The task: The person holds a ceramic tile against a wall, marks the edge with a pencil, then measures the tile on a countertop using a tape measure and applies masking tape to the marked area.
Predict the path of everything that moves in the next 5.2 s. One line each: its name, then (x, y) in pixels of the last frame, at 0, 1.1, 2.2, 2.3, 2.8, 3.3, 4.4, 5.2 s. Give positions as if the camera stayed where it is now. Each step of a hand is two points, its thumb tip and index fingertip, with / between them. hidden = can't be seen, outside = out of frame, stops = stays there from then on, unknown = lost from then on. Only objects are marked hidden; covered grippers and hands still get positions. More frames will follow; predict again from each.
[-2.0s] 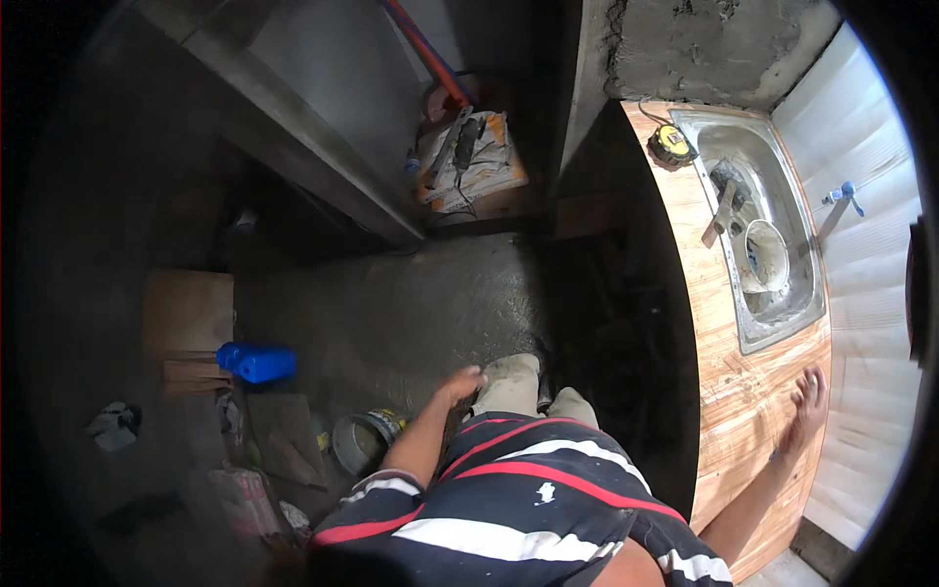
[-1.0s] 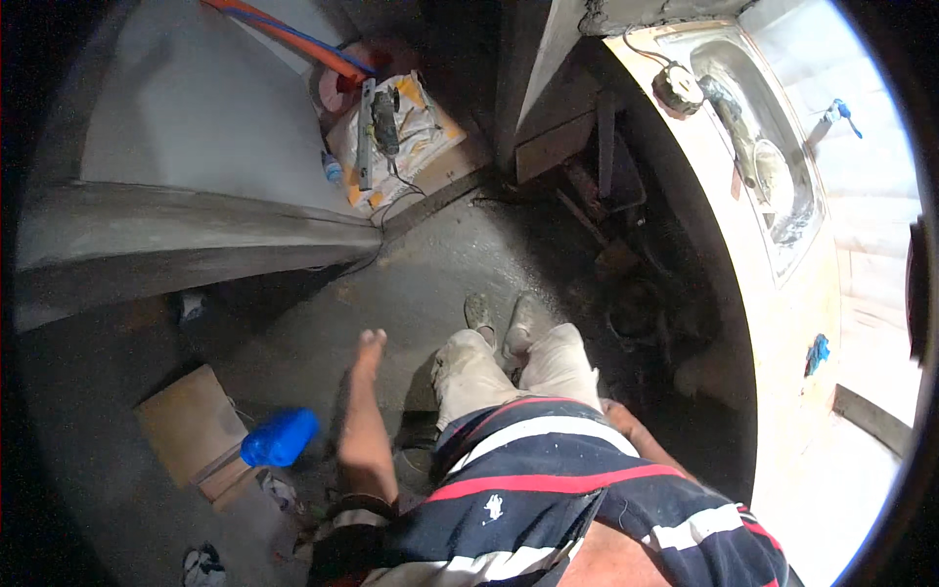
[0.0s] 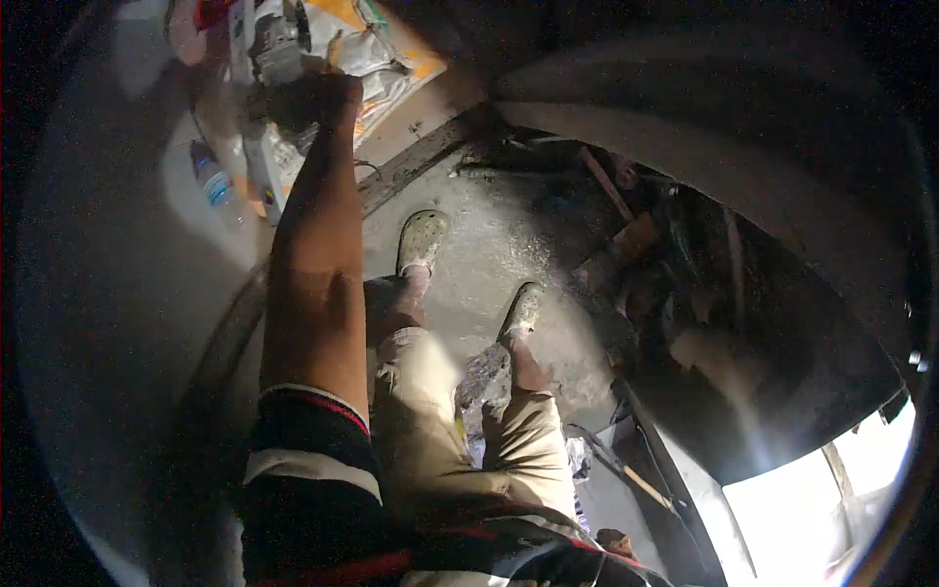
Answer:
yellow pencil: hidden (558, 466) (319, 411) (306, 410) (282, 382) hidden hidden (146, 458)
left hand: (360, 65)/(333, 66) (491, 465)/(496, 452) (468, 405)/(475, 394) (467, 424)/(473, 413) (437, 446)/(442, 436) (419, 465)/(423, 456) (176, 465)/(179, 461) (75, 409)/(71, 403)
right hand: (605, 532)/(600, 527) (549, 473)/(541, 469) (323, 411)/(312, 404) (303, 405)/(293, 399) (292, 386)/(287, 374) (282, 387)/(284, 375) (171, 391)/(175, 382) (148, 461)/(157, 466)

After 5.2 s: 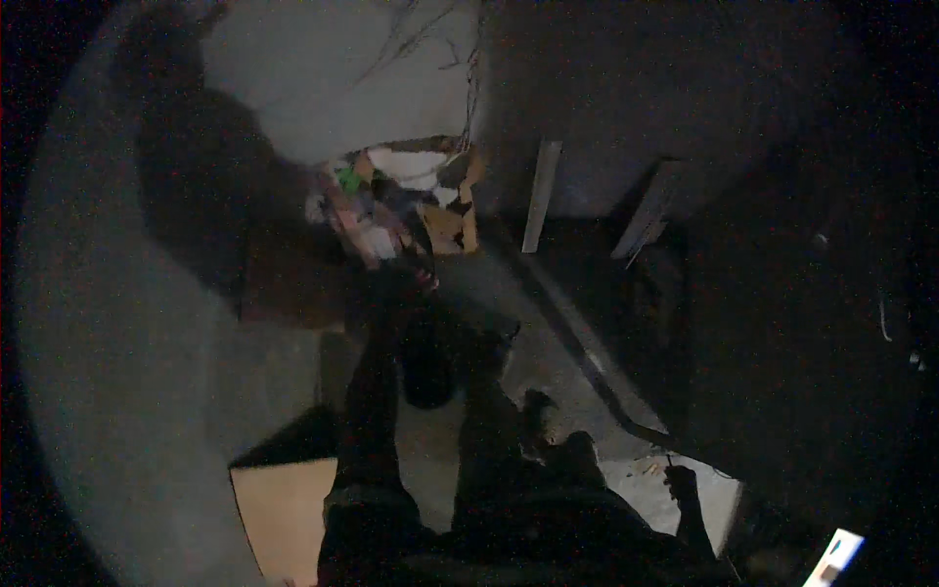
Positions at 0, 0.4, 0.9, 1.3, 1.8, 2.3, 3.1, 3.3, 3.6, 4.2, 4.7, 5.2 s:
large cream striped ceramic tile: (411, 166) (411, 166) (411, 166) (442, 222) (438, 246) (416, 268) (443, 307) (471, 308) (502, 345) (598, 458) (625, 485) (650, 509)
yellow pencil: (671, 465) (683, 547) (698, 521) (697, 497) (694, 501) (679, 506) hidden hidden hidden (643, 558) (652, 586) outside
torn cardboard tile box: (428, 198) (428, 198) (428, 198) (460, 225) (468, 215) (492, 185) (492, 185) (492, 185) hidden hidden hidden hidden
left hand: (427, 287)/(419, 269) (460, 218)/(455, 195) (454, 196)/(454, 160) (455, 198)/(452, 165) (447, 208)/(443, 179) (441, 227)/(441, 200) (484, 271)/(496, 256) (496, 264)/(509, 256) (528, 342)/(539, 340) (645, 529)/(643, 528) (676, 566)/(679, 563) outside
right hand: (667, 470)/(665, 480) (684, 544)/(679, 546) (691, 497)/(684, 498) (699, 501)/(692, 500) (694, 508)/(689, 505) (678, 512)/(671, 512) (613, 457)/(621, 450) (547, 358)/(562, 345) (543, 387)/(571, 370) (625, 557)/(647, 549) (645, 585)/(645, 582) outside

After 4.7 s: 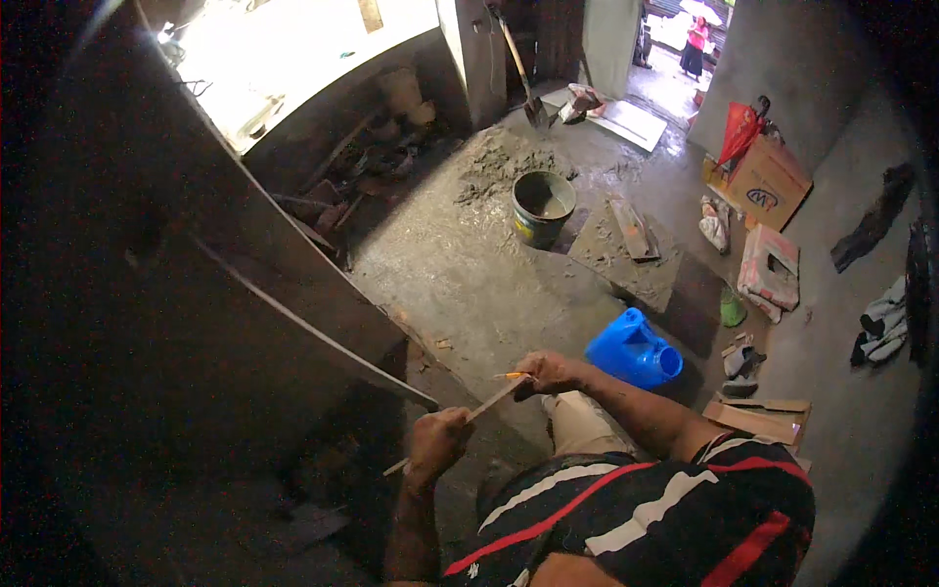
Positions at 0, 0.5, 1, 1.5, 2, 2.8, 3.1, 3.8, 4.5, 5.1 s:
large cream striped ceramic tile: (462, 423) (483, 301) (451, 203) (411, 163) (387, 109) (394, 78) (400, 92) (399, 97) (397, 116) (384, 96)
yellow pencil: (516, 376) (537, 283) (499, 196) (468, 164) (448, 118) (445, 75) (452, 86) (446, 92) (427, 99) (409, 87)
left hand: (467, 424)/(461, 423) (479, 272)/(476, 270) (439, 149)/(435, 149) (383, 127)/(381, 126) (365, 75)/(364, 75) (367, 55)/(368, 56) (382, 59)/(382, 63) (376, 68)/(377, 74) (382, 63)/(378, 51) (384, 89)/(390, 92)
right hand: (520, 395)/(517, 392) (542, 300)/(533, 286) (508, 197)/(503, 196) (467, 170)/(465, 170) (444, 124)/(443, 123) (436, 76)/(440, 81) (443, 87)/(449, 94) (434, 93)/(441, 102) (420, 100)/(424, 107) (409, 88)/(412, 92)

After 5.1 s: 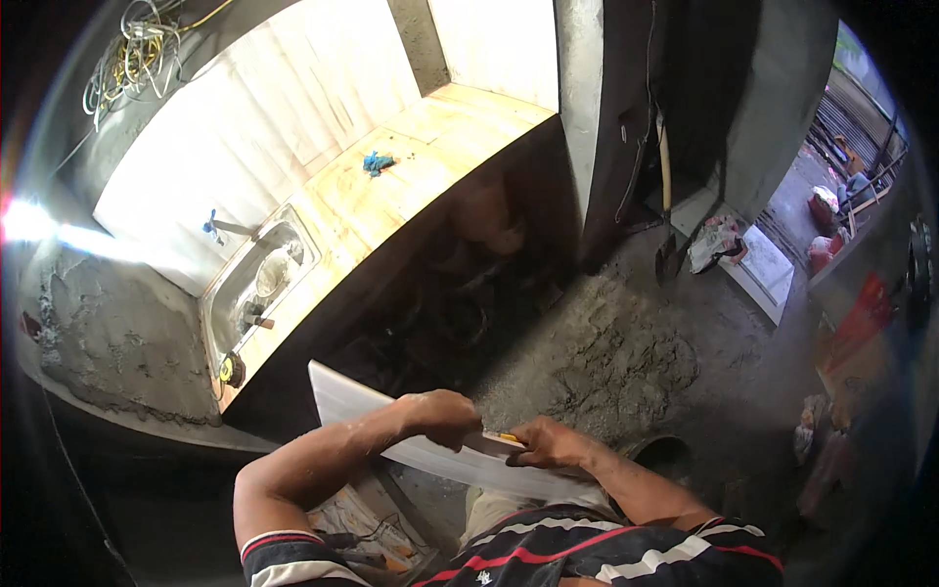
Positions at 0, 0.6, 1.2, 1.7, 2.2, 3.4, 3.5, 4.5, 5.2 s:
large cream striped ceramic tile: (448, 452) (482, 321) (338, 192) (343, 137) (373, 96) (392, 47) (393, 47) (415, 42) (411, 38)
yellow pencil: (508, 437) (757, 295) (438, 278) (425, 155) (442, 74) (438, 18) (439, 17) (444, 13) (435, 15)
left hand: (448, 447)/(463, 438) (389, 366)/(404, 343) (279, 221)/(286, 212) (297, 137)/(295, 148) (330, 96)/(328, 105) (375, 60)/(370, 67) (377, 60)/(373, 67) (400, 53)/(395, 59) (398, 52)/(392, 58)
right hand: (509, 461)/(511, 448) (738, 280)/(721, 291) (442, 243)/(416, 255) (417, 137)/(409, 149) (426, 80)/(425, 89) (432, 19)/(435, 29) (432, 18)/(435, 28) (441, 15)/(447, 9) (435, 20)/(443, 12)

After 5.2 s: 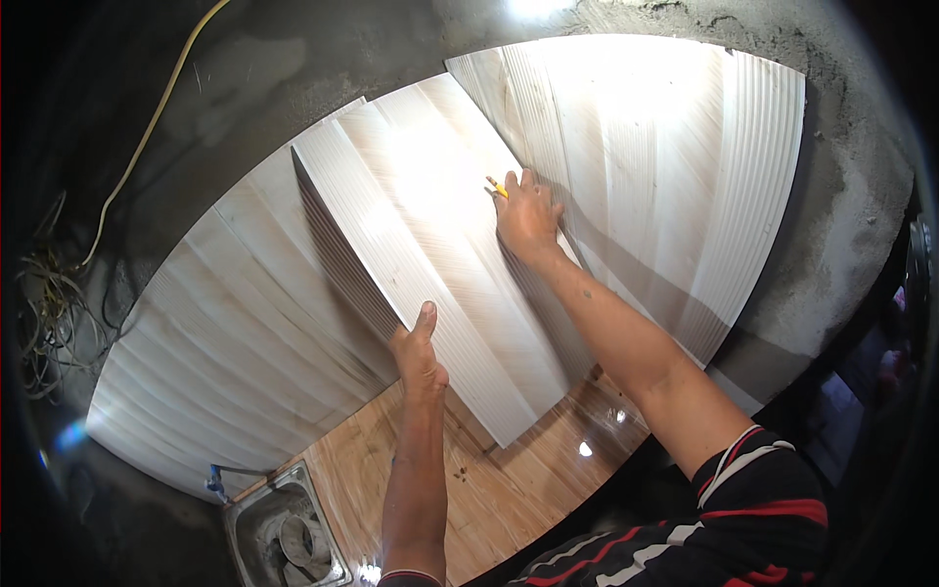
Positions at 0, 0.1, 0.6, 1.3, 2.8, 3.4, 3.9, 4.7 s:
large cream striped ceramic tile: (455, 252) (455, 253) (450, 247) (447, 242) (430, 242) stops
yellow pencil: (499, 188) (495, 191) (490, 194) (462, 122) (408, 77) stops
right hand: (500, 200)/(513, 180) (497, 203)/(509, 182) (488, 206)/(500, 182) (446, 117)/(445, 125) (381, 89)/(382, 95) stops

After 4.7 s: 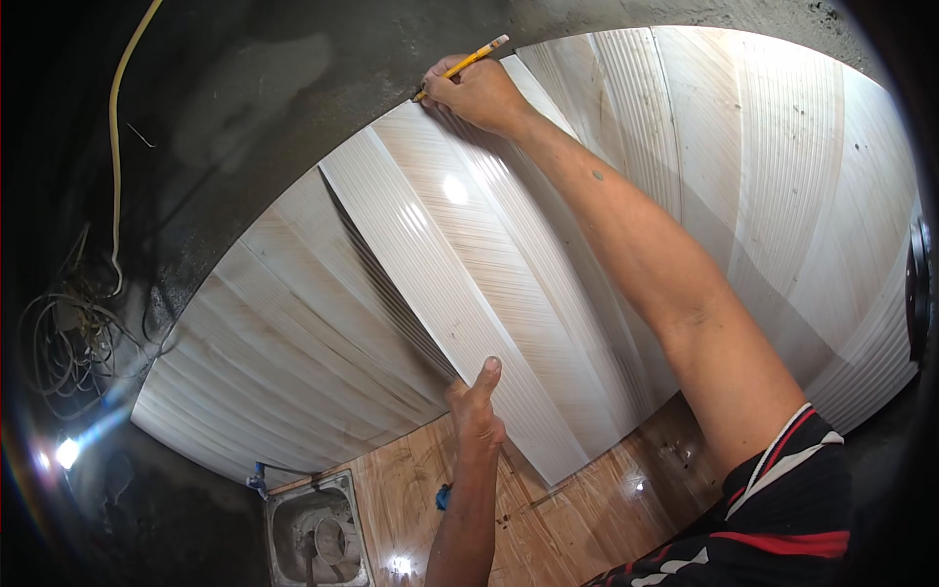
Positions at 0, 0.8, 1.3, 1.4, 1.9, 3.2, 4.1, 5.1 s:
large cream striped ceramic tile: (493, 276) (506, 277) (508, 340) (512, 367) (555, 462) (603, 471) (610, 456) (613, 449)
yellow pencil: (461, 68) (551, 133) (600, 217) (622, 257) (666, 474) (726, 517) stops
left hand: (497, 360)/(488, 351) (485, 367)/(473, 352) (463, 422)/(455, 402) (465, 446)/(462, 422) (505, 507)/(503, 487) (568, 496)/(569, 492) (577, 475)/(576, 473) (577, 468)/(573, 464)
right hand: (429, 84)/(430, 96) (520, 106)/(517, 88) (573, 206)/(594, 170) (595, 248)/(614, 216) (650, 462)/(654, 454) (706, 509)/(703, 503) (712, 496)/(709, 489) (712, 494)/(712, 486)

